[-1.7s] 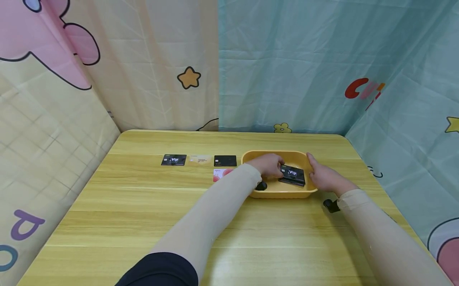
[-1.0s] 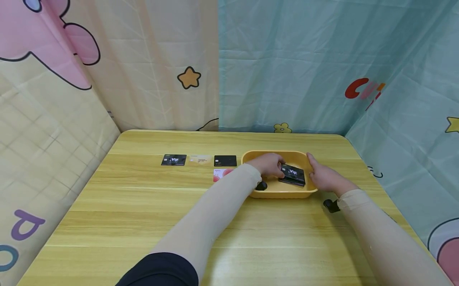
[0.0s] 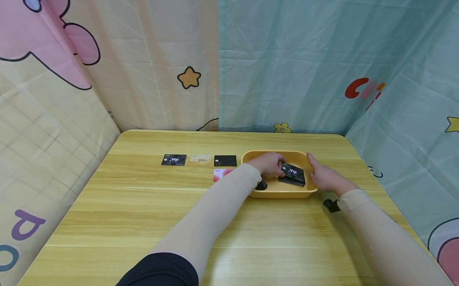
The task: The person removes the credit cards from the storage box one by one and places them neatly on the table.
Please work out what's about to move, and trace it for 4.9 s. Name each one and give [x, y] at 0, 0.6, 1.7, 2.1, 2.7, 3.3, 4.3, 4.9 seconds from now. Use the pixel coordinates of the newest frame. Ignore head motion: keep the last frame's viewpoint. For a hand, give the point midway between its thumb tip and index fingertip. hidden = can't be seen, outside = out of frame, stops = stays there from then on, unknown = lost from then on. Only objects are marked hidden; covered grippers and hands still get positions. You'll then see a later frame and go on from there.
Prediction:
black VIP card: [293, 171] [293, 170] [289, 163] [283, 156] [254, 151] [219, 159] [197, 174] [198, 174]
left hand: [284, 169] [285, 169] [281, 161] [273, 154] [244, 150] [208, 160] [187, 175] [188, 175]

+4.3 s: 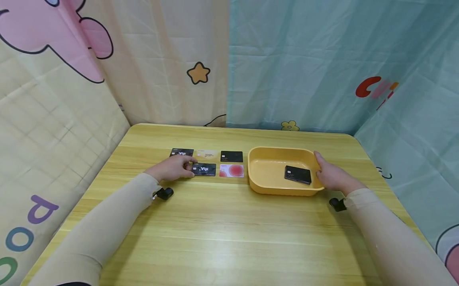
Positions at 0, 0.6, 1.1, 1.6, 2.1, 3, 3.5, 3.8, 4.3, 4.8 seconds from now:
left hand: [194, 169] [194, 169] [194, 170] [194, 170] [195, 170] [195, 170] [195, 170] [195, 170] [193, 165] [203, 153]

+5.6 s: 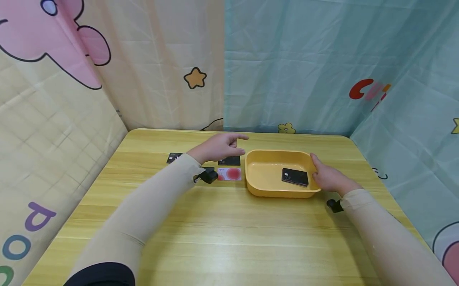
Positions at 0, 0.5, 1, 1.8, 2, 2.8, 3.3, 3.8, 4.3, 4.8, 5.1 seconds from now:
left hand: [246, 146] [272, 147] [289, 152] [292, 167] [290, 172] stops

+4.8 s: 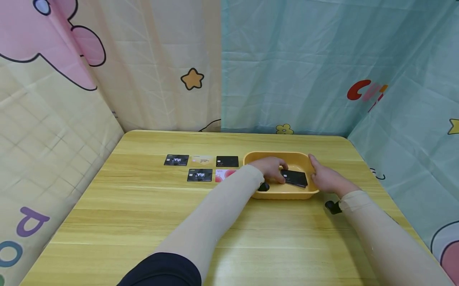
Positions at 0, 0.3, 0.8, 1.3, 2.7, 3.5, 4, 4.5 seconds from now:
plain black card: [294, 177] [295, 176] [293, 175] [293, 173] [293, 172] [293, 171] [294, 167] [295, 164]
left hand: [286, 177] [287, 176] [286, 174] [285, 173] [286, 172] [286, 170] [287, 166] [287, 162]

